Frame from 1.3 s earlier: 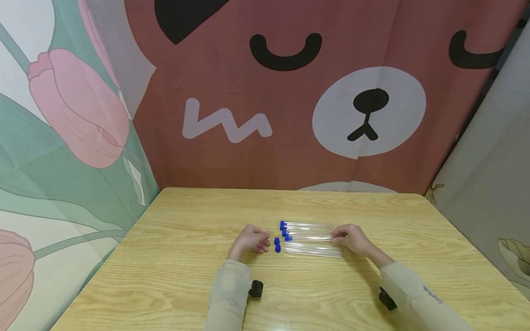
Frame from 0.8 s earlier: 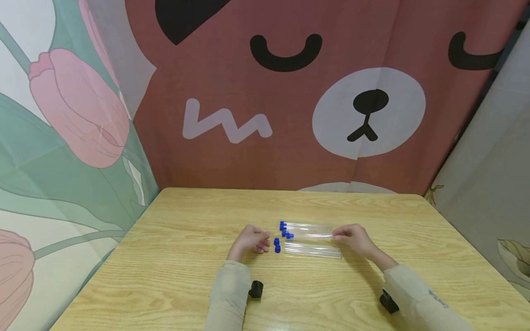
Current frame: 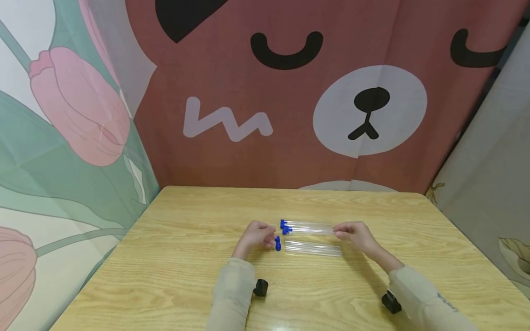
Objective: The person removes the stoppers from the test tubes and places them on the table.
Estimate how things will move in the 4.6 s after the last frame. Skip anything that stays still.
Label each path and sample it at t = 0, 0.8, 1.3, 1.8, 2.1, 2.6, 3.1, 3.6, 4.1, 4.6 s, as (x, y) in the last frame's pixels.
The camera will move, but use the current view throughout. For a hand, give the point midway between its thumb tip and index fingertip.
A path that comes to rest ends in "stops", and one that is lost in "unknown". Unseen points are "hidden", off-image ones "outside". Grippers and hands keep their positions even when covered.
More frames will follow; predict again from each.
blue stopper: (289, 231) (286, 230) (286, 230) (285, 231) (285, 231) (285, 230) (285, 231) (280, 228) stops
left hand: (277, 231) (288, 227) (291, 231) (291, 230) (289, 229) (289, 231) (288, 233) (281, 230) stops

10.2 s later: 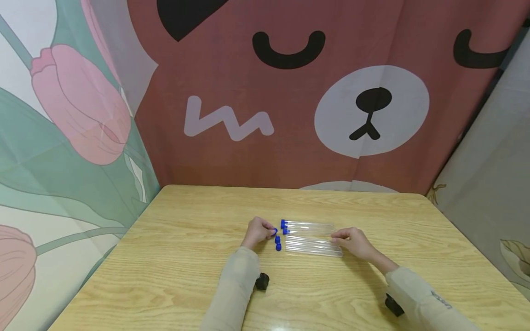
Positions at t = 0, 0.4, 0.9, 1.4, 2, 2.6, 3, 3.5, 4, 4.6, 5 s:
left hand: (277, 232) (276, 233) (276, 235) (275, 234) (274, 228) (277, 221) (280, 221) (280, 221) (280, 221) stops

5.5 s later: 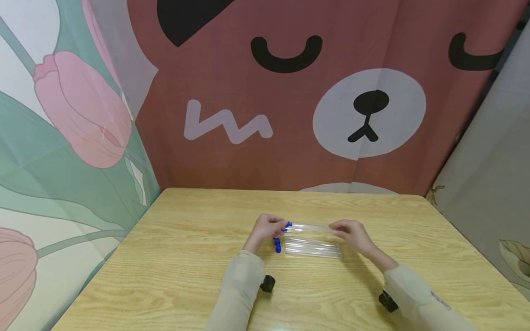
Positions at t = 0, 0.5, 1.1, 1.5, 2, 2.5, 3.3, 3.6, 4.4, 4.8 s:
blue stopper: (288, 224) (286, 225) (286, 226) (283, 226) (283, 226) (280, 223) (276, 222) stops
left hand: (289, 223) (291, 224) (291, 226) (289, 225) (287, 226) (284, 224) (280, 223) stops

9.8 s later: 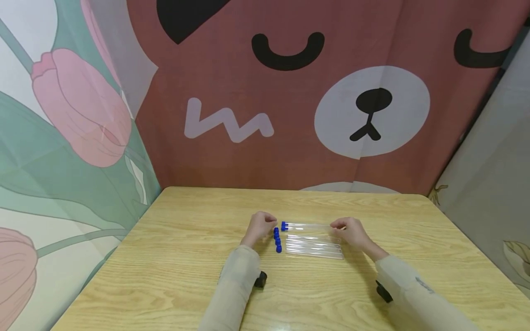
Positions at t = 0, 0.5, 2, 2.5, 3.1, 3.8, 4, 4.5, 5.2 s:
left hand: (279, 223) (280, 220) (279, 220) (280, 219) (284, 225) stops

